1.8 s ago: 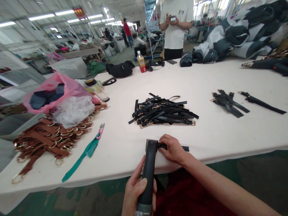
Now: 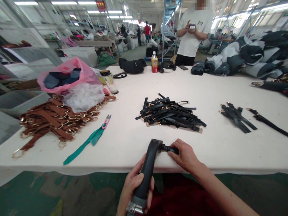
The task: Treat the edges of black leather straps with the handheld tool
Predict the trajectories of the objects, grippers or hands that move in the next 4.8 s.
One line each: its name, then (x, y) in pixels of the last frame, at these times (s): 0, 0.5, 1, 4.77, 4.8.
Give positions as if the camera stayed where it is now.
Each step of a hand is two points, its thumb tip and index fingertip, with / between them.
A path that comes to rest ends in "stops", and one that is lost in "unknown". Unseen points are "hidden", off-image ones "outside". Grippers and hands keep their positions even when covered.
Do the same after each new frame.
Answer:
black handheld electric trimmer: (147, 172) (146, 171) (146, 171) (160, 173) (159, 173)
black leather strap with buckle: (170, 149) (170, 149) (170, 149) (225, 118) (225, 118)
left hand: (143, 170)/(146, 153) (142, 170)/(145, 153) (142, 170)/(146, 154) (157, 183)/(154, 161) (157, 182)/(153, 161)
right hand: (172, 152)/(171, 151) (169, 152)/(168, 149) (167, 151)/(166, 148) (176, 155)/(174, 152) (175, 155)/(174, 152)

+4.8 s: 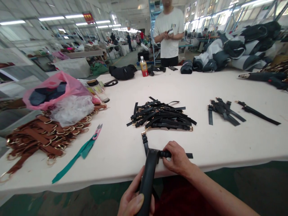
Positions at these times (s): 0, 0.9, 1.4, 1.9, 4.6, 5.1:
black handheld electric trimmer: (148, 180) (148, 177) (148, 176) (146, 177) (155, 172) (153, 168)

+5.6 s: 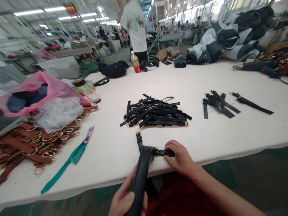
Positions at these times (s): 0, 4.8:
black leather strap with buckle: (140, 147) (152, 155)
right hand: (168, 157)/(166, 153) (160, 156)/(151, 151)

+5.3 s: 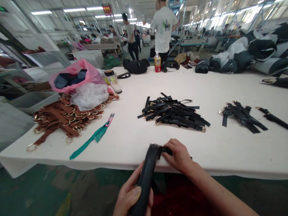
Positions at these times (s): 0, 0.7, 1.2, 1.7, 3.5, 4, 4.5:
black handheld electric trimmer: (147, 175) (150, 173) (154, 165) (155, 172) hidden (149, 170) (161, 173)
left hand: (140, 182)/(143, 161) (146, 179)/(147, 159) (153, 162)/(153, 148) (152, 176)/(150, 160) unknown
right hand: (165, 153)/(164, 151) (171, 154)/(171, 154) (171, 154)/(171, 153) (171, 154)/(171, 153) (170, 155)/(169, 153) (173, 151)/(170, 153) (172, 157)/(169, 157)

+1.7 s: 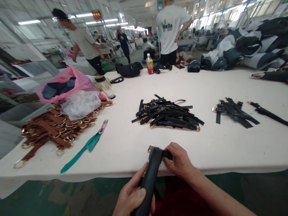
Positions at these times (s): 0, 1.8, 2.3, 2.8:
black handheld electric trimmer: (150, 179) hidden (143, 178) (155, 179)

